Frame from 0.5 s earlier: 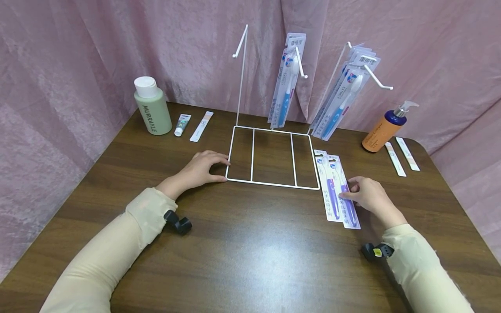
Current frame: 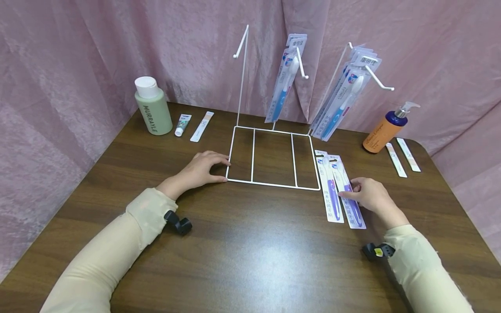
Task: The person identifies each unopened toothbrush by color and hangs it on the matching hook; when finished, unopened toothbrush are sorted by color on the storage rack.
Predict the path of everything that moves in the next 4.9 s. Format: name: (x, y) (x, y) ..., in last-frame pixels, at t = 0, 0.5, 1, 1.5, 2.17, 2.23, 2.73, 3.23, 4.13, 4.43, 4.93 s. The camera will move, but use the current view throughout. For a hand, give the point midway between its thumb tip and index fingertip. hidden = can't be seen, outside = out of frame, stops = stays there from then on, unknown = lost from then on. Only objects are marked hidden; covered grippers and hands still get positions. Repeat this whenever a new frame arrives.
packaged purple toothbrush: (347, 192) (347, 193) (347, 192) (348, 192) (366, 179) (368, 177) (395, 148) (403, 127) (323, 117) (315, 116) (303, 117)
right hand: (343, 189) (344, 190) (344, 190) (345, 189) (365, 178) (367, 176) (391, 156) (394, 141) (323, 129) (316, 129) (305, 128)

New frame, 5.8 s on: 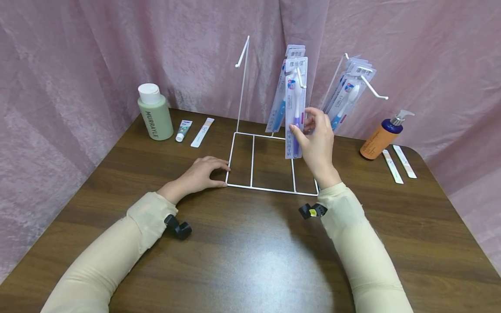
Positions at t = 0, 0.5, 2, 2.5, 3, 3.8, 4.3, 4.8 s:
packaged purple toothbrush: (295, 109) (292, 102) (284, 97) stops
right hand: (295, 118) (293, 112) (296, 113) (305, 127) (315, 149) (329, 182) (328, 190) (325, 192)

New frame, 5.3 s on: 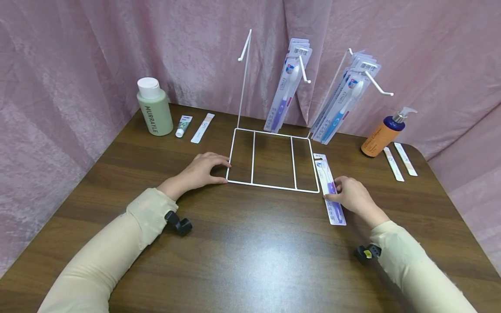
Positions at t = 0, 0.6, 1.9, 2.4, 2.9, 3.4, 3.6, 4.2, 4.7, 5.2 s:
packaged purple toothbrush: (330, 190) (332, 189) (366, 165) (398, 138) (400, 122) (348, 119) (332, 119) (316, 121) (305, 122) (301, 115)
right hand: (327, 190) (329, 190) (363, 170) (388, 152) (386, 143) (341, 140) (328, 139) (315, 138) (305, 137) (301, 129)

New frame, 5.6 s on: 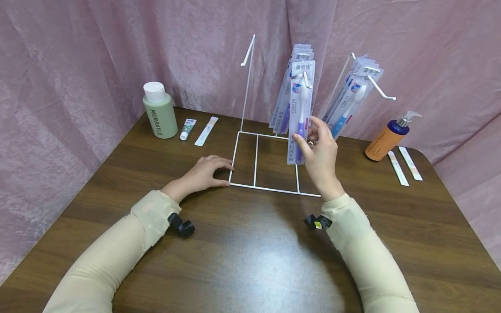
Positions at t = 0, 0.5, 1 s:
packaged purple toothbrush: (301, 113) (297, 107) (293, 104)
right hand: (299, 126) (293, 120) (287, 119)

